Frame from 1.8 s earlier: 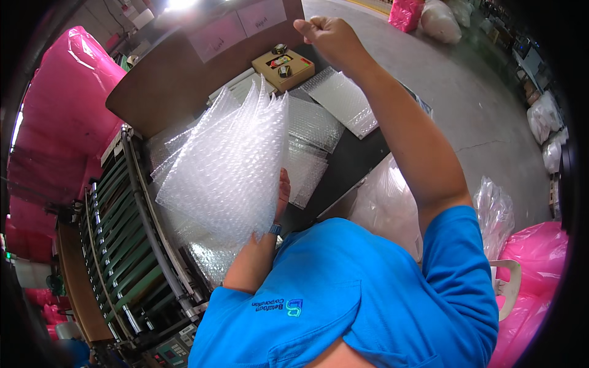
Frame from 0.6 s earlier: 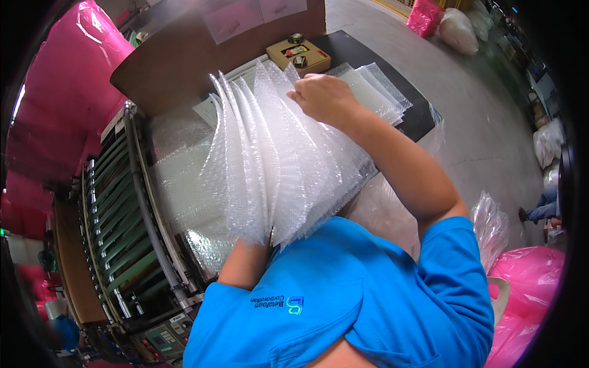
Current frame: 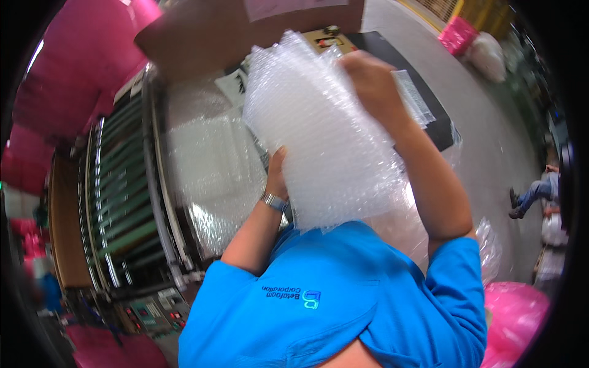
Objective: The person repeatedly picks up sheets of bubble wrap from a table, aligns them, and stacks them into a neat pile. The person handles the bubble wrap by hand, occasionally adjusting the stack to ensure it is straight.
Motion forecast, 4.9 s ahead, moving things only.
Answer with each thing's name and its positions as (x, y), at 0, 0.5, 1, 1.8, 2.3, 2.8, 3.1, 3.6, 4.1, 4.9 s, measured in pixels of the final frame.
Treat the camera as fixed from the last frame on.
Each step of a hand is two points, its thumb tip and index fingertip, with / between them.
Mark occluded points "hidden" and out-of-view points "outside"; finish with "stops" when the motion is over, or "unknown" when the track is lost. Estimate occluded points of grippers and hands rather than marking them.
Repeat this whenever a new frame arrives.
stack of bubble wrap sheets: (322, 138) (334, 154) (344, 156) (484, 236) (466, 249) (409, 206) (424, 243) (406, 211) hidden hidden
stack of bubble wrap sheets: (210, 161) (210, 161) (210, 161) (246, 133) (229, 138) (229, 138) (229, 138) (229, 138) (233, 147) (266, 159)
large clear plastic bag: (403, 221) (403, 221) (403, 221) (403, 221) (423, 195) (442, 204) (430, 204) (420, 206) (416, 189) (416, 189)
left hand: (283, 151)/(291, 141) (313, 162)/(275, 135) (324, 154)/(293, 127) (270, 139)/(255, 123) (398, 221)/(405, 215) (383, 227)/(383, 227) (380, 214)/(382, 215) (389, 217)/(391, 217) (245, 172)/(238, 162) (241, 169)/(221, 160)
right hand: (339, 64)/(340, 63) (412, 160)/(375, 144) (371, 168)/(361, 157) (477, 260)/(475, 247) (466, 263)/(462, 248) (424, 219)/(415, 220) (430, 255)/(447, 260) (420, 228)/(426, 234) (308, 114)/(307, 119) (267, 110)/(277, 115)

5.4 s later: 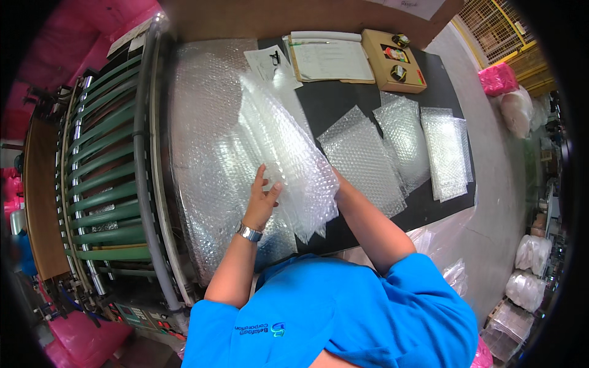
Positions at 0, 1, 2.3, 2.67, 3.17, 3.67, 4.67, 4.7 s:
stack of bubble wrap sheets: (287, 156) (303, 176) (322, 187) (319, 175) (319, 171) (446, 178) (447, 234) (447, 233)
left hand: (281, 182)/(261, 166) (322, 199)/(296, 181) (308, 220)/(304, 200) (310, 220)/(306, 199) (326, 227)/(319, 207) (335, 215)/(336, 204) (497, 213)/(489, 215) (495, 218)/(486, 221)
right hand: (303, 158)/(294, 149) (320, 209)/(332, 179) (355, 201)/(337, 194) (360, 213)/(340, 203) (331, 216)/(358, 182) (467, 250)/(459, 219) (457, 294)/(448, 275) (457, 293)/(448, 274)

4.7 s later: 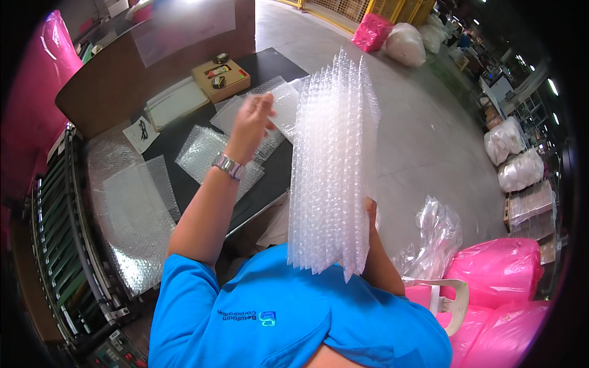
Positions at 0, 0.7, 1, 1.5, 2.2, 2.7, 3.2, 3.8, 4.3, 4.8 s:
stack of bubble wrap sheets: (333, 166) (328, 157) (326, 151) (313, 151) (302, 161) (301, 173) (297, 173) (298, 171) (297, 170) (318, 152)
left hand: (266, 94)/(274, 106) (286, 131)/(285, 146) (241, 129)/(245, 148) (205, 141)/(218, 154) (251, 135)/(242, 149) (252, 109)/(248, 126) (233, 100)/(239, 112) (215, 110)/(226, 117) (229, 130)/(236, 138) (276, 191)/(261, 203)
right hand: (364, 200)/(340, 192) (366, 189)/(339, 178) (366, 185)/(341, 174) (350, 189)/(346, 161) (339, 200)/(342, 161) (339, 209)/(333, 175) (339, 211)/(330, 179) (339, 204)/(324, 184) (335, 203)/(328, 180) (348, 188)/(344, 162)

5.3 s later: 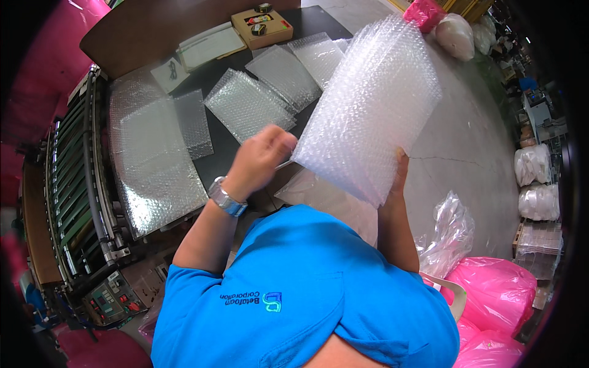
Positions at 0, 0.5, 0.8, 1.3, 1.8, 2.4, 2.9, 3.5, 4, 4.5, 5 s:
stack of bubble wrap sheets: (370, 110) (365, 108) (371, 107) (362, 107) (367, 109) (356, 114) (343, 118) (339, 123) (338, 123) (338, 122) (341, 110)
left hand: (287, 131)/(284, 148) (230, 111)/(242, 120) (251, 122)/(261, 131) (284, 127)/(264, 147) (266, 129)/(263, 111) (265, 95)/(268, 116) (236, 77)/(251, 95) (232, 66)/(241, 83) (222, 79)/(235, 98) (260, 61)/(263, 78) (281, 46)/(289, 57)
right hand: (401, 149)/(377, 136) (398, 143)/(372, 129) (403, 142)/(379, 128) (396, 144)/(370, 129) (399, 149)/(375, 134) (387, 169)/(388, 132) (375, 178)/(377, 135) (370, 177)/(374, 136) (372, 171)/(369, 136) (365, 176)/(367, 139) (353, 169)/(371, 139)

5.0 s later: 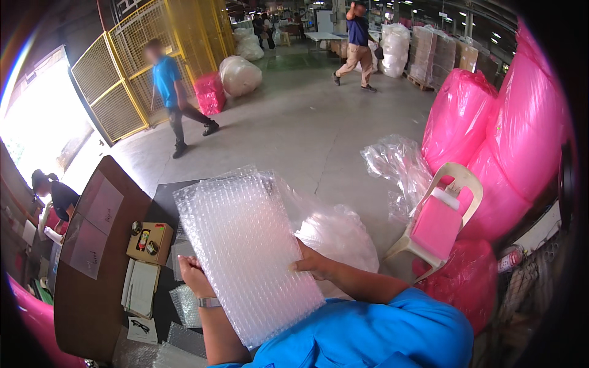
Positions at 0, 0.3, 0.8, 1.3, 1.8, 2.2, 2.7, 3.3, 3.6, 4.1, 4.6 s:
stack of bubble wrap sheets: (248, 253) (251, 251) (246, 256) (276, 247) (293, 231) (305, 220) (295, 220) (323, 238) (384, 249) (387, 274) (337, 265)
left hand: (181, 258)/(192, 260) (207, 279)/(211, 275) (196, 290)/(204, 290) (231, 285)/(244, 292) (252, 291)/(260, 293) (205, 282)/(216, 291) (221, 286)/(227, 277) (261, 237)/(273, 231) (307, 211)/(310, 203) (337, 233)/(337, 224) (276, 254)/(289, 252)
right hand: (293, 270)/(280, 239) (288, 272)/(286, 239) (282, 275)/(280, 243) (315, 270)/(310, 237) (328, 259)/(328, 223) (350, 236)/(321, 240) (337, 236)/(324, 230) (359, 278)/(357, 234) (402, 301)/(411, 260) (396, 330)/(416, 282) (376, 308)/(378, 256)

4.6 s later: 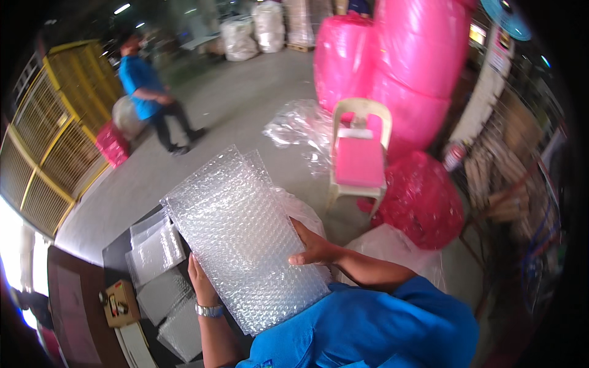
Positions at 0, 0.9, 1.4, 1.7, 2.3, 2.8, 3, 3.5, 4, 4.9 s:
stack of bubble wrap sheets: (247, 239) (212, 229) (222, 247) (198, 221) (198, 226) (217, 239) (211, 233) (202, 250) (197, 239) (179, 278)
left hand: (196, 256)/(207, 250) (217, 274)/(206, 269) (228, 278)/(211, 276) (233, 291)/(224, 281) (188, 296)/(186, 289) (156, 284)/(168, 286) (170, 296)/(174, 297) (202, 296)/(212, 296) outside outside
right hand: (296, 261)/(280, 213) (253, 221)/(239, 190) (262, 238)/(235, 214) (230, 208)/(221, 195) (230, 203)/(221, 217) (249, 211)/(242, 225) (238, 207)/(230, 220) (231, 220)/(225, 236) (220, 220)/(215, 233) (207, 281)/(202, 251)

